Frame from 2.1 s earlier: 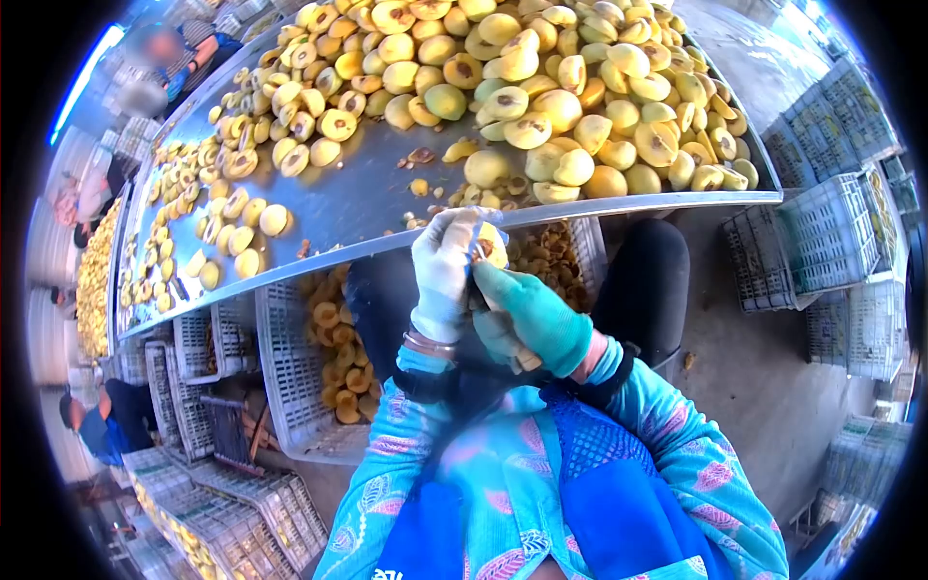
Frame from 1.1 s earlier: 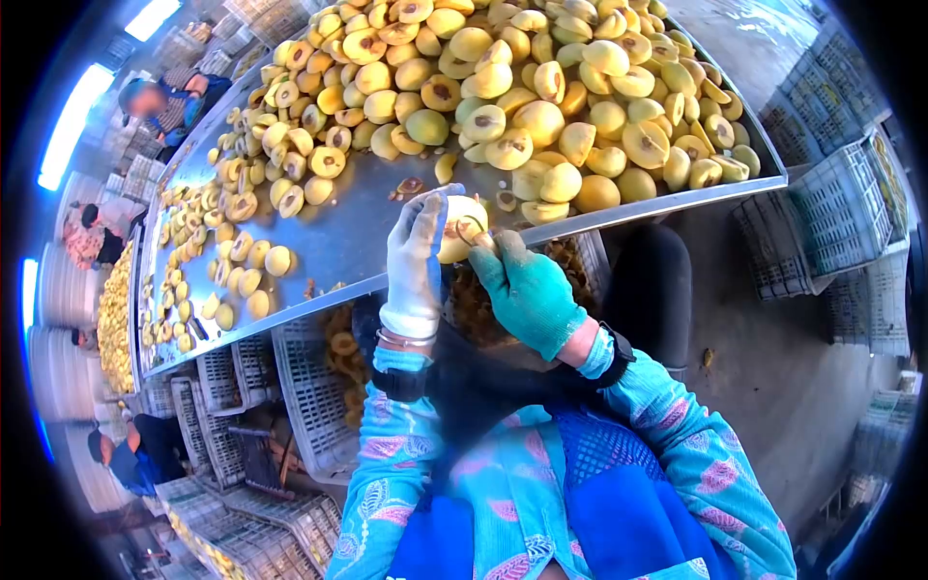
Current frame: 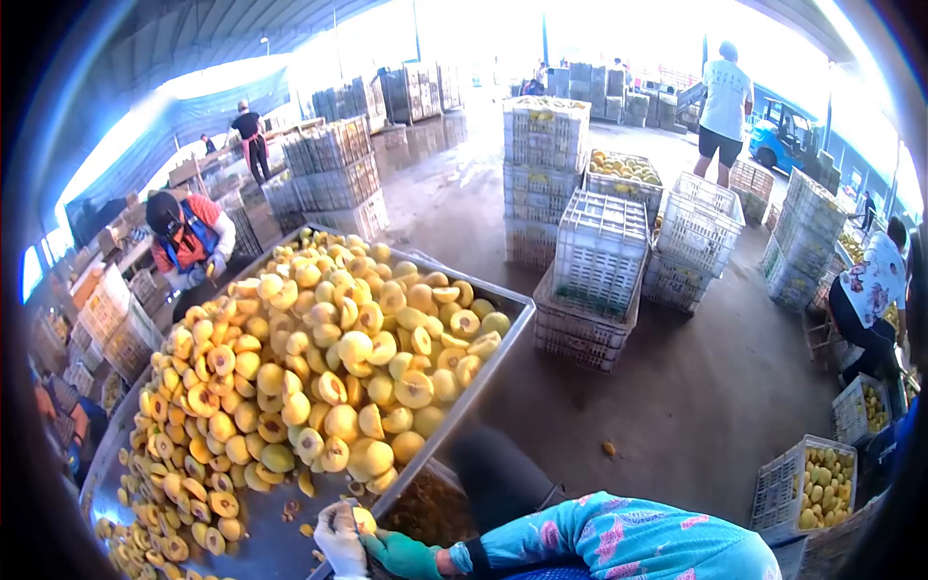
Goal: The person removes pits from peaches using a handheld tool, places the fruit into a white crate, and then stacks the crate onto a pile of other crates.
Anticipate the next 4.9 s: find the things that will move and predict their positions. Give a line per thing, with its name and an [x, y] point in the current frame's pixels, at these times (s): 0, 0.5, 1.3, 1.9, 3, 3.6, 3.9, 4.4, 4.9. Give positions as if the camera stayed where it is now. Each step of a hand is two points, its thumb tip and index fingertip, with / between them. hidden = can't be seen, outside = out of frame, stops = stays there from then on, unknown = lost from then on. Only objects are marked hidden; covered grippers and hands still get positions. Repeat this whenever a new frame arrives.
wooden-handled pitting tool: hidden [367, 565] [395, 543] [347, 541] [382, 576] [405, 549] [350, 530] [360, 539] [369, 540]
yellow peach half: hidden hidden hidden [319, 536] [351, 545] hidden hidden hidden hidden
yellow peach half: hidden hidden hidden [321, 494] [321, 494] [325, 512] [327, 522] [345, 524] [354, 528]
left hand: [339, 499]/[348, 502] [320, 523]/[341, 510] [310, 437]/[293, 439] [292, 535]/[297, 522] [324, 535]/[341, 528] [329, 495]/[330, 474] [305, 518]/[309, 504] [325, 520]/[317, 515] [328, 518]/[330, 516]
right hand: [355, 532]/[355, 537] [349, 544]/[364, 561] [385, 544]/[383, 536] [346, 544]/[357, 542] [353, 550]/[364, 574] [381, 532]/[390, 552] [346, 537]/[359, 533] [351, 541]/[355, 540] [363, 543]/[372, 546]

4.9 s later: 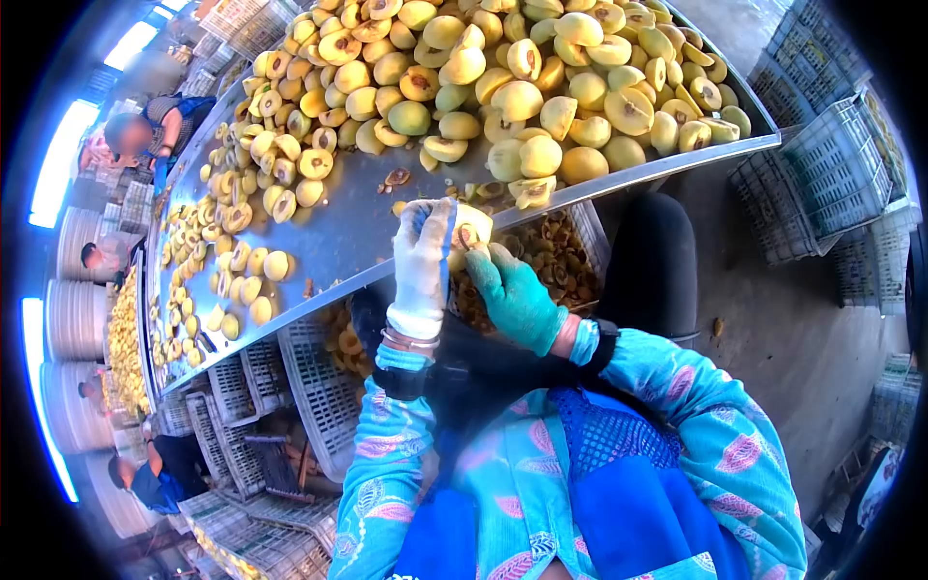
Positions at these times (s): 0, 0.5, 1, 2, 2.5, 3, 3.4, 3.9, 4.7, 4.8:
wooden-handled pitting tool: [478, 252] [474, 285] [467, 322] [445, 226] [451, 260] [450, 312] [496, 268] [440, 217] [470, 241] [485, 224]
yellow peach half: [468, 229] [471, 229] [455, 258] hidden hidden hidden hidden hidden hidden hidden
yellow peach half: [445, 148] [445, 148] [445, 148] [427, 206] [444, 231] [342, 310] hidden hidden hidden hidden
yellow peach half: hidden hidden hidden hidden hidden hidden hidden [415, 205] [461, 208] [476, 201]
left hand: [443, 201]/[446, 200] [450, 208]/[448, 199] [422, 234]/[456, 234] [400, 186]/[406, 174] [412, 215]/[424, 200] [351, 290]/[340, 270] [413, 121]/[417, 99] [383, 189]/[397, 177] [452, 204]/[434, 185] [453, 199]/[449, 173]
right hand: [470, 253]/[475, 263] [462, 258]/[461, 289] [444, 276]/[444, 319] [435, 228]/[454, 238] [441, 254]/[442, 256] [438, 269]/[442, 311] [485, 227]/[481, 265] [427, 224]/[450, 225] [461, 237]/[452, 239] [477, 217]/[457, 224]

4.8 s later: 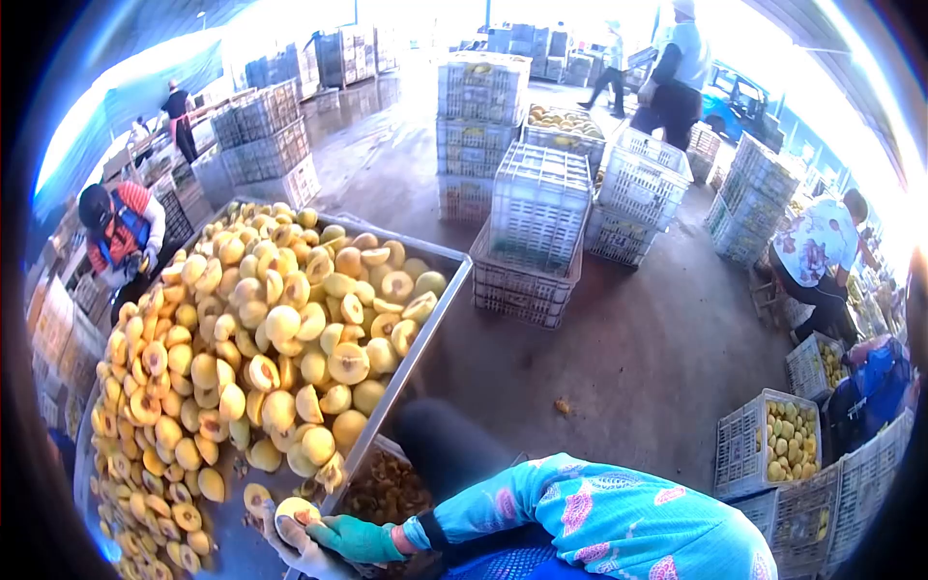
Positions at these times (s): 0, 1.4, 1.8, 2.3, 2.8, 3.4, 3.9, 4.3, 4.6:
wooden-handled pitting tool: [315, 522] [336, 546] [345, 563] outside outside [291, 538] [302, 561] outside [368, 579]
yellow peach half: [296, 513] [319, 515] [313, 524] [320, 547] outside hidden hidden hidden hidden
yellow peach half: [258, 500] [258, 500] [258, 500] [258, 500] [258, 500] [262, 536] [283, 544] outside hidden
left hand: [282, 522]/[268, 504] [295, 509]/[297, 498] [283, 515]/[286, 503] [285, 542]/[307, 525] outside [252, 527]/[247, 518] [260, 551]/[257, 543] outside/[268, 579] outside
right hand: [304, 525]/[302, 529] [312, 521]/[343, 560] [314, 539]/[329, 569] [321, 563]/outside [309, 579]/outside [285, 546]/[294, 536] [294, 568]/[301, 572] outside [339, 562]/outside

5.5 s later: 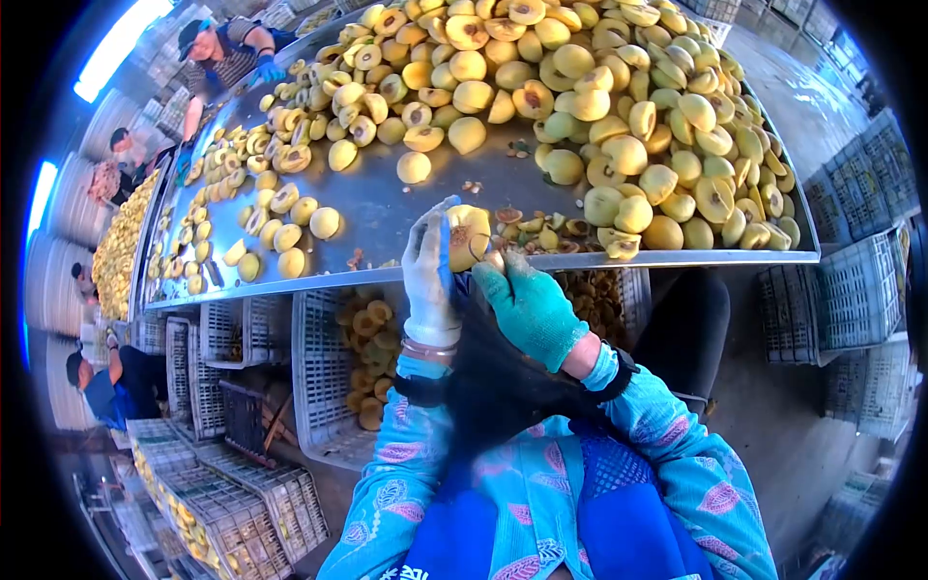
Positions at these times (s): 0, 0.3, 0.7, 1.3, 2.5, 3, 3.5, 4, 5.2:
wooden-handled pitting tool: [492, 262] [500, 265] [518, 282] [549, 310] [513, 272] [527, 356] [531, 333] [529, 199] [548, 290]
yellow peach half: [467, 236] [472, 244] [495, 251] hidden hidden hidden hidden hidden hidden
yellow peach half: [413, 167] [413, 167] [413, 167] [413, 167] [504, 264] [515, 290] hidden hidden hidden
yellow peach half: [423, 138] [423, 138] [423, 138] [423, 138] [423, 138] [423, 138] [423, 138] [501, 193] [552, 270]
left hand: [436, 217]/[450, 200] [442, 224]/[447, 210] [477, 244]/[482, 228] [349, 199]/[332, 179] [486, 230]/[503, 215] [500, 259]/[512, 257] [380, 125]/[365, 135] [501, 217]/[498, 157] [530, 237]/[531, 232]
right hand: [478, 266]/[494, 266] [491, 267]/[507, 275] [476, 279]/[472, 276] [542, 291]/[548, 330] [505, 274]/[520, 275] [524, 307]/[509, 354] [525, 297]/[512, 331] [505, 201]/[515, 207] [539, 291]/[540, 292]

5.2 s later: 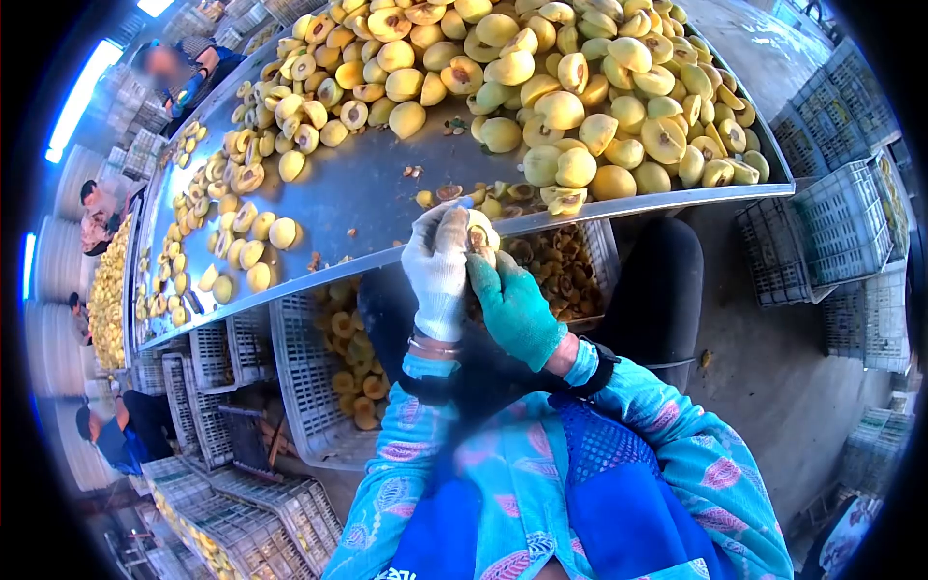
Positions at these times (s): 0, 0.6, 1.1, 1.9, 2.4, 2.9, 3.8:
wooden-handled pitting tool: [484, 257] [494, 262] [495, 310] [409, 245] [456, 252] [495, 298] hidden
yellow peach half: [480, 235] [497, 233] [462, 243] hidden hidden hidden hidden
yellow peach half: hidden hidden hidden [371, 221] [454, 224] [329, 305] hidden
left hand: [454, 206]/[458, 202] [491, 203]/[488, 199] [435, 221]/[471, 214] [350, 205]/[367, 190] [429, 196]/[437, 191] [316, 274]/[309, 271] outside
right hand: [472, 258]/[480, 260] [486, 253]/[482, 262] [491, 256]/[485, 299] [401, 254]/[420, 246] [444, 251]/[446, 260] [480, 263]/[481, 296] outside

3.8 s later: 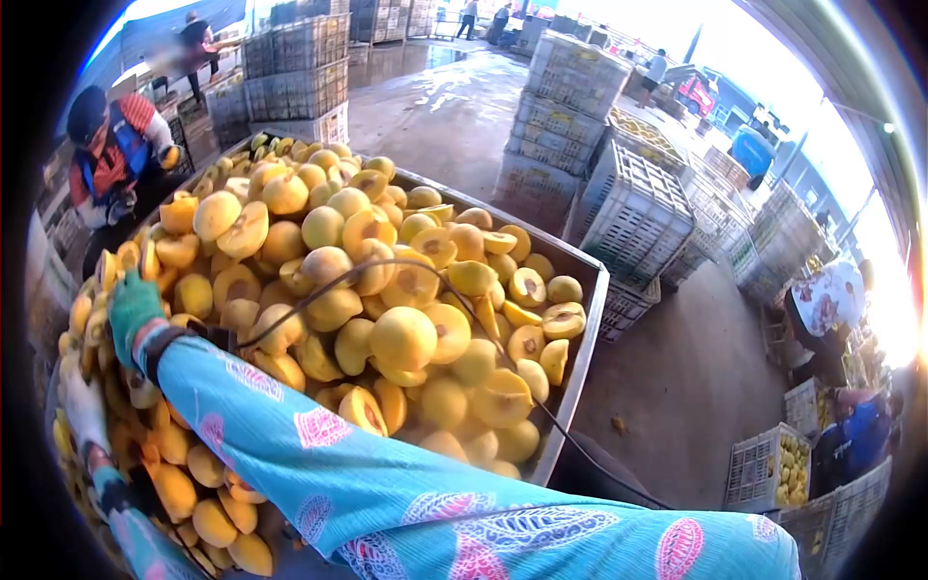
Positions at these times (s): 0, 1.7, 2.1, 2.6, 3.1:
left hand: [85, 374]/[70, 348] outside outside outside outside
right hand: [123, 329]/[124, 307] outside outside outside outside

